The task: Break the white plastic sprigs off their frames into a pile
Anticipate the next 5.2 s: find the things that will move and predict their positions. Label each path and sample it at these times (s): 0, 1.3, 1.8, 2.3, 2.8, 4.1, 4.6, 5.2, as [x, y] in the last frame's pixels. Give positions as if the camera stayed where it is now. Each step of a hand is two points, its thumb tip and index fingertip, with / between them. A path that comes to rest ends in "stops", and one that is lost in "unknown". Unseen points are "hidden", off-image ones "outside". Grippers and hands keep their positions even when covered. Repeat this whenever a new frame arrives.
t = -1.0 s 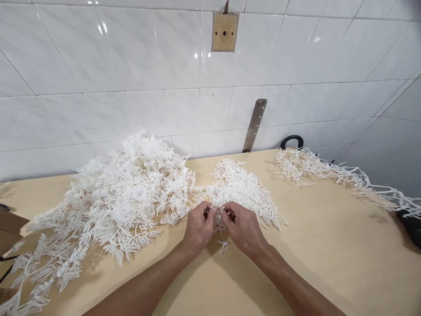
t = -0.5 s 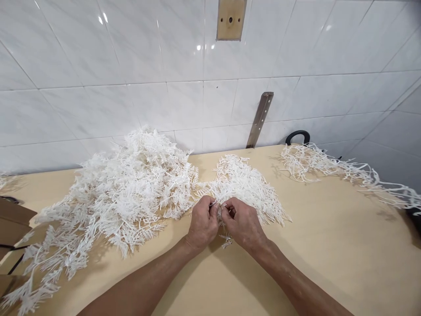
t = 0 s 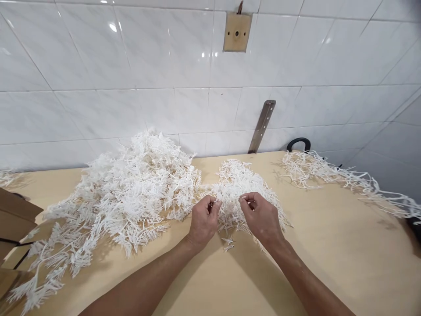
white plastic branched frame with sprigs: [212, 199] [219, 203] [219, 203] [221, 203] [220, 203] [216, 201] [219, 203] [219, 204]
right hand: [242, 199]/[242, 201] [229, 207]/[227, 210] [225, 207]/[226, 211] [227, 210]/[226, 213] [231, 211]/[225, 210] [240, 198]/[241, 200] [228, 208]/[227, 215] [229, 211]/[227, 219]

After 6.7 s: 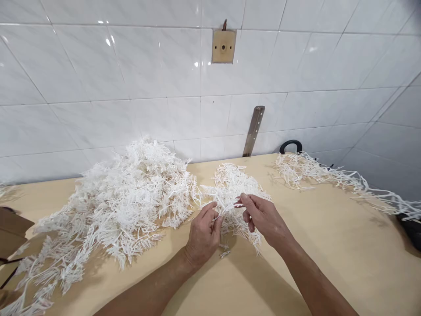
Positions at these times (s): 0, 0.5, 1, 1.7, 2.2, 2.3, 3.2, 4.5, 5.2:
white plastic branched frame with sprigs: [218, 205] [221, 213] [214, 205] [212, 206] [212, 207] [211, 207] [211, 205] [199, 202] [192, 199]
left hand: [219, 218]/[221, 221] [224, 226]/[232, 217] [218, 203]/[220, 205] [217, 200]/[216, 203] [219, 203]/[216, 212] [217, 201]/[216, 203] [216, 200]/[215, 203] [205, 193]/[203, 193] [202, 189]/[200, 192]
right hand: [241, 196]/[237, 205] [229, 208]/[225, 208] [225, 214]/[218, 214] [228, 204]/[224, 214] [238, 199]/[240, 207] [236, 200]/[241, 209] [236, 201]/[237, 207] [235, 192]/[230, 191] [213, 187]/[211, 189]

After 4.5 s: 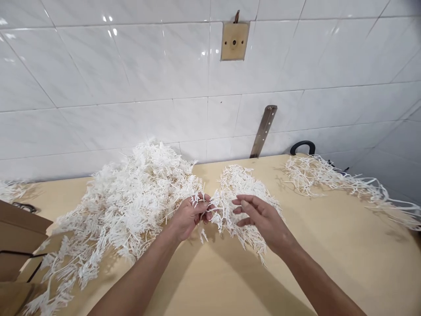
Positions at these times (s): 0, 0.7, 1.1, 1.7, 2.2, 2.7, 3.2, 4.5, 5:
white plastic branched frame with sprigs: [205, 212] [198, 209] [197, 208] [201, 208] [202, 213] [192, 213] [214, 230] [203, 223] [208, 224]
left hand: [212, 203]/[209, 201] [208, 200]/[206, 200] [207, 198]/[204, 201] [212, 202]/[207, 199] [208, 200]/[206, 209] [208, 197]/[209, 201] [216, 212]/[212, 212] [210, 202]/[207, 208] [216, 204]/[215, 214]
right hand: [242, 203]/[236, 199] [219, 198]/[217, 198] [225, 192]/[225, 199] [230, 188]/[230, 193] [232, 187]/[231, 192] [234, 187]/[233, 194] [221, 192]/[218, 200] [220, 206]/[220, 204] [222, 204]/[221, 202]

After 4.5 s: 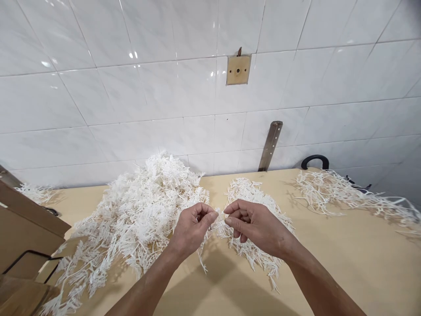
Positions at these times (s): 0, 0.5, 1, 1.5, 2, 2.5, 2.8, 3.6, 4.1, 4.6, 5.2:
white plastic branched frame with sprigs: [209, 235] [215, 236] [212, 238] [212, 246] [215, 264] [216, 257] [217, 256] [218, 258] [205, 245] stops
small pile of loose white plastic sprigs: [255, 228] [255, 228] [255, 228] [255, 228] [255, 228] [255, 228] [255, 228] [255, 228] [255, 228] [266, 206] [274, 212]
left hand: [216, 214]/[214, 220] [223, 216]/[222, 227] [224, 230]/[222, 232] [227, 230]/[224, 239] [231, 242]/[224, 246] [230, 236]/[224, 242] [230, 234]/[220, 241] [230, 235]/[224, 243] [215, 226]/[213, 231] stops
right hand: [226, 218]/[226, 217] [229, 216]/[227, 215] [230, 224]/[227, 230] [232, 222]/[226, 229] [231, 234]/[227, 241] [232, 233]/[227, 235] [233, 234]/[229, 238] [242, 229]/[241, 234] [244, 219]/[244, 210] [227, 226]/[225, 226] [242, 264]/[234, 253]

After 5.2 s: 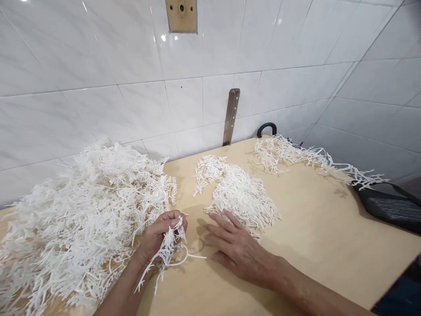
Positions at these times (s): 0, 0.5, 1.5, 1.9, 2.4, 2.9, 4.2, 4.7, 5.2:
white plastic branched frame with sprigs: [171, 248] [159, 252] [164, 255] [166, 248] [168, 253] [186, 249] [198, 252] [197, 257] [199, 251]
small pile of loose white plastic sprigs: [239, 195] [239, 194] [241, 188] [243, 187] [243, 189] [246, 188] [247, 193] stops
left hand: [178, 220]/[177, 229] [170, 230]/[168, 238] [174, 230]/[174, 237] [173, 229]/[174, 236] [178, 225]/[177, 235] [196, 218]/[193, 227] [206, 221]/[201, 230] [206, 227]/[202, 235] [206, 220]/[205, 227]
right hand: [215, 247]/[206, 239] [202, 219]/[189, 214] [194, 178]/[194, 170] [191, 163]/[196, 159] [201, 182]/[200, 175] [216, 200]/[205, 197] [211, 218]/[208, 223] [221, 202]/[220, 207] [211, 218]/[209, 223]

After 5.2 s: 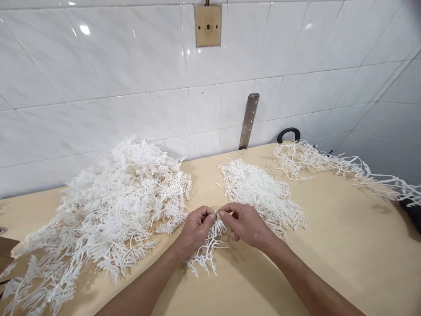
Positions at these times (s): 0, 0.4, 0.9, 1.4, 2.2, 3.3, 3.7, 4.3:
white plastic branched frame with sprigs: [209, 241] [210, 244] [206, 243] [206, 238] [205, 247] [204, 251] [209, 252] [212, 242]
left hand: [218, 213]/[216, 221] [219, 216]/[216, 225] [216, 213]/[212, 222] [217, 210]/[214, 216] [218, 217]/[219, 221] [211, 219]/[208, 231] [217, 224]/[213, 235] [214, 215]/[213, 224]
right hand: [223, 213]/[221, 218] [223, 214]/[220, 219] [246, 195]/[246, 198] [220, 214]/[217, 218] [223, 212]/[220, 217] [223, 216]/[221, 223] [237, 202]/[235, 209] [221, 214]/[216, 215]

